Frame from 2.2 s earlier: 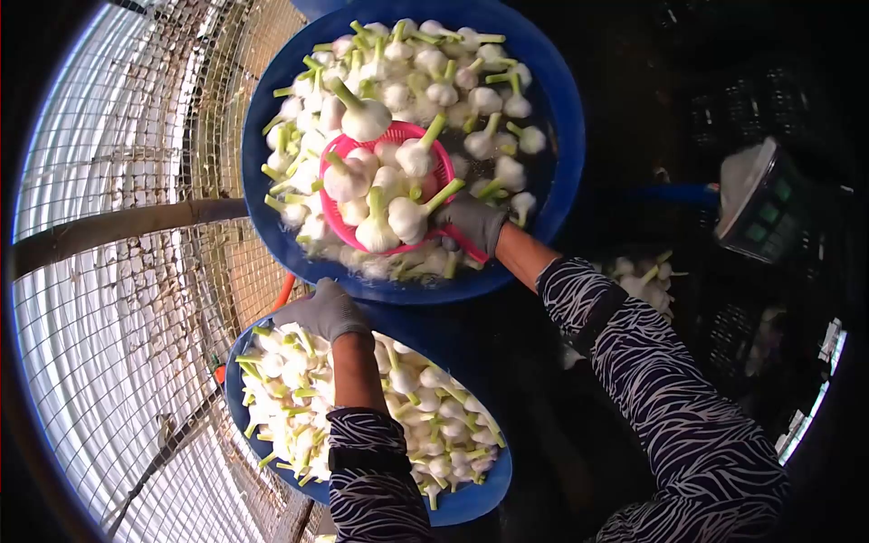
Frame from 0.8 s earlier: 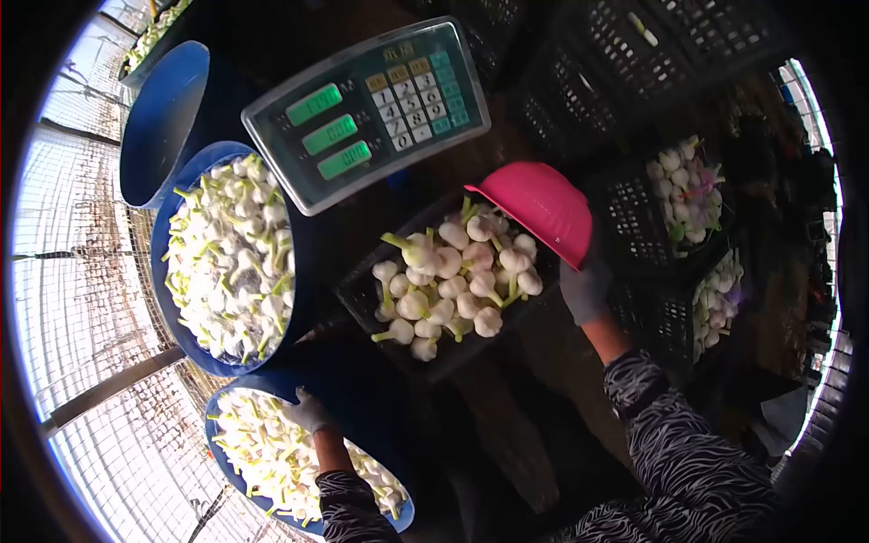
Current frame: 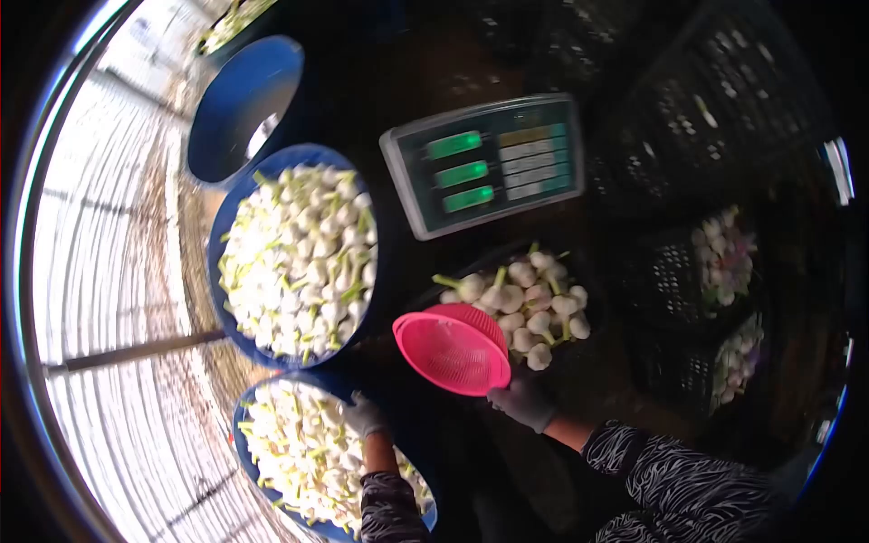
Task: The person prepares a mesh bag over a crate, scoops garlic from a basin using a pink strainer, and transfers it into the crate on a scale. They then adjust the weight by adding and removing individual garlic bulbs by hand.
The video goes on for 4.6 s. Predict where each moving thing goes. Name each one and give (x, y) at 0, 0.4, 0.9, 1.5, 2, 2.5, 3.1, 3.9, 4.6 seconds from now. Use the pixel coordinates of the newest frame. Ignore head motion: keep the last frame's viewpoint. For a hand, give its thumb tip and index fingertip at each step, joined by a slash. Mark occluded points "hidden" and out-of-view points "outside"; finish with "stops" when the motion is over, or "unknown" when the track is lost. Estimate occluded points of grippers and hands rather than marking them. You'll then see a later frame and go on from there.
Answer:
pink plastic strainer: (452, 349) (309, 238) (311, 288) (299, 295) (457, 323) (576, 259) (569, 343) (386, 354) (295, 247)
small scoop of garlic bulbs: hidden hidden (301, 296) (284, 302) (445, 317) (548, 283) hidden hidden hidden
right hand: (492, 389)/(491, 363) (354, 261)/(346, 222) (330, 303)/(338, 303) (328, 315)/(332, 316) (503, 359)/(501, 355) (605, 301)/(621, 268) (593, 383)/(600, 379) (433, 397)/(432, 387) (325, 264)/(331, 258)

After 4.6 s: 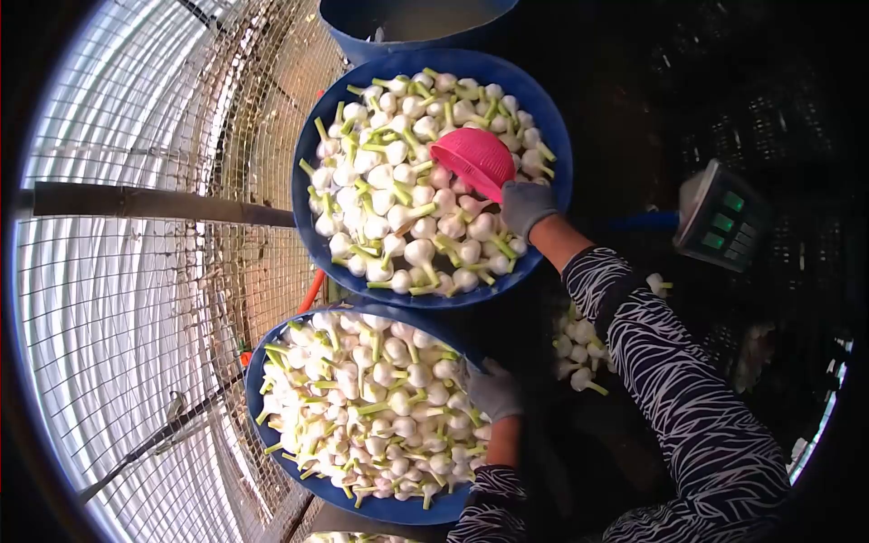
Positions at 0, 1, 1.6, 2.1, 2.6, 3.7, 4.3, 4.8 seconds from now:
pink plastic strainer: (474, 162) (458, 222) (587, 332) (621, 379) (665, 364) (689, 353) (691, 349) (676, 380)
scoop of garlic bulbs: hidden (438, 221) (648, 323) (674, 370) (685, 360) (695, 354) (678, 349) (683, 385)
small white garlic bulb: hidden hidden (610, 344) hidden hidden hidden hidden (560, 446)
left hand: (488, 361)/(473, 354) (492, 355)/(470, 350) (679, 335)/(685, 313) (680, 383)/(679, 375) (522, 514)/(510, 495) unknown
right hand: (508, 200)/(511, 197) (491, 262)/(491, 271) (642, 407)/(640, 396) (674, 423)/(670, 418) (693, 409)/(689, 414) (705, 390)/(707, 389) (700, 389)/(699, 393) (702, 432)/(698, 435)

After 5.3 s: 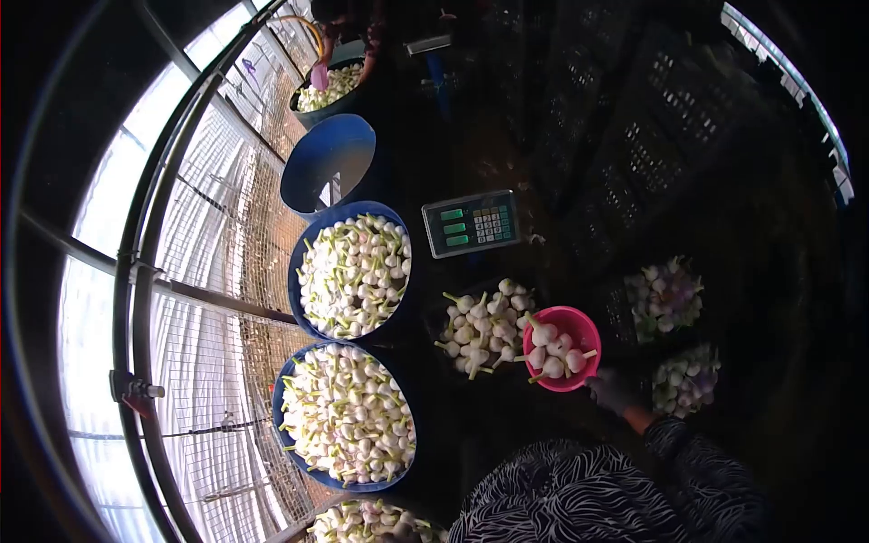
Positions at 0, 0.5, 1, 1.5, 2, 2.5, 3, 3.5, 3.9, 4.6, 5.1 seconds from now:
pink plastic strainer: (562, 349) (543, 347) (458, 357) (324, 195) (322, 393) (340, 408) stops
scoop of garlic bulbs: (554, 350) (540, 360) (446, 383) (284, 273) hidden hidden hidden hidden hidden hidden hidden
left hand: (416, 520)/(394, 523) (419, 524)/(398, 525) (418, 503)/(400, 499) (418, 501)/(407, 497) (411, 491)/(403, 485) (417, 484)/(413, 477) (422, 397)/(402, 390) (400, 366)/(375, 362) stops
right hand: (587, 381)/(590, 388) (571, 390)/(575, 393) (488, 393)/(494, 396) (343, 270)/(342, 260) (347, 412)/(343, 397) (565, 359)/(569, 359) (582, 373)/(585, 373) (527, 333)/(518, 319) (530, 312)/(526, 292) (459, 322)/(457, 315) (447, 305)/(449, 303)

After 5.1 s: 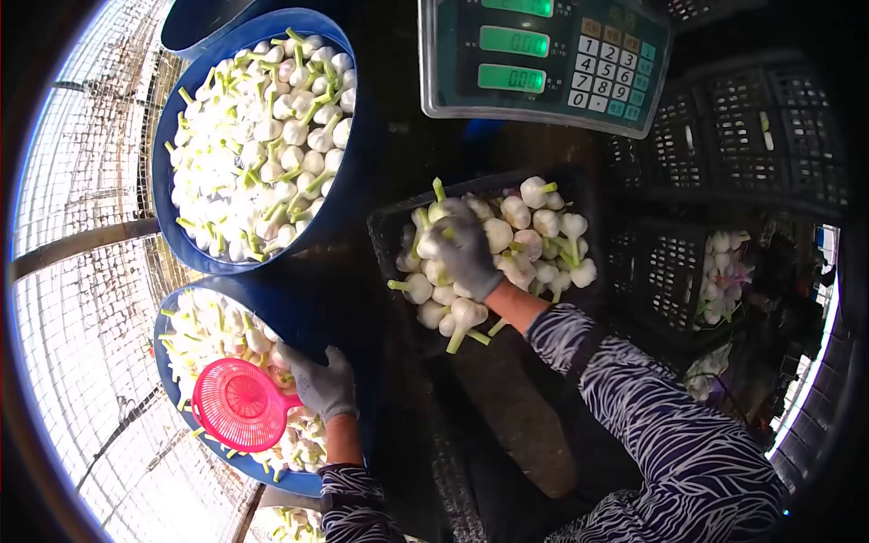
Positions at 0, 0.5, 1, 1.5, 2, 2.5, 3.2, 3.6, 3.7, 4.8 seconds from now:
white garlic bulb: hidden hidden hidden hidden hidden hidden (498, 331) (644, 503) (666, 524) outside
large long-stemmed garlic bulb: (441, 213) (425, 224) stops
left hand: (326, 350)/(275, 341) (327, 351)/(276, 343) (328, 354)/(277, 344) (326, 354)/(276, 343) (327, 352)/(277, 343) (323, 352)/(273, 341) (352, 360)/(284, 356) (651, 502)/(644, 451) (679, 526)/(676, 483) outside
right hand: (430, 226)/(433, 220) (432, 233)/(436, 214) (539, 317)/(525, 345) (538, 311)/(523, 337) (412, 283)/(405, 263) (398, 252)/(400, 239) (513, 326)/(517, 319) (656, 521)/(661, 518) (674, 536)/(678, 530) outside/(606, 531)

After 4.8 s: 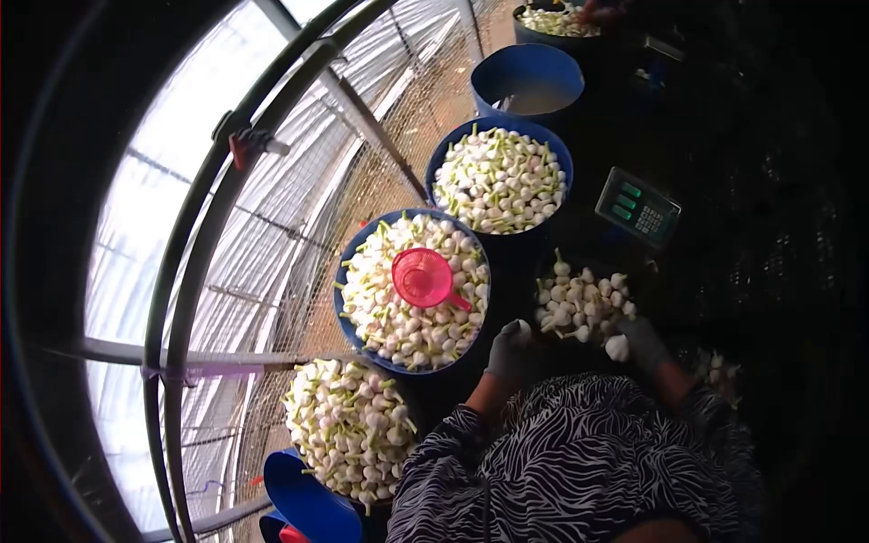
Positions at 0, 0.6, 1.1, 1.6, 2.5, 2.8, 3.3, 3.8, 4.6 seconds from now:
left hand: (515, 320)/(532, 325) (359, 361)/(381, 351) (450, 351)/(450, 345) (552, 327)/(543, 318) (589, 281)/(595, 272) (574, 280)/(578, 273) (560, 332)/(562, 326) (562, 321)/(555, 308) (558, 270)/(564, 258)
right hand: (615, 332)/(611, 333) (461, 300)/(463, 274) (664, 391)/(664, 391) (606, 342)/(611, 336) (610, 323)/(617, 323) (589, 303)/(598, 290) (596, 282)/(599, 270) (562, 279)/(562, 271) (583, 268)/(586, 268)

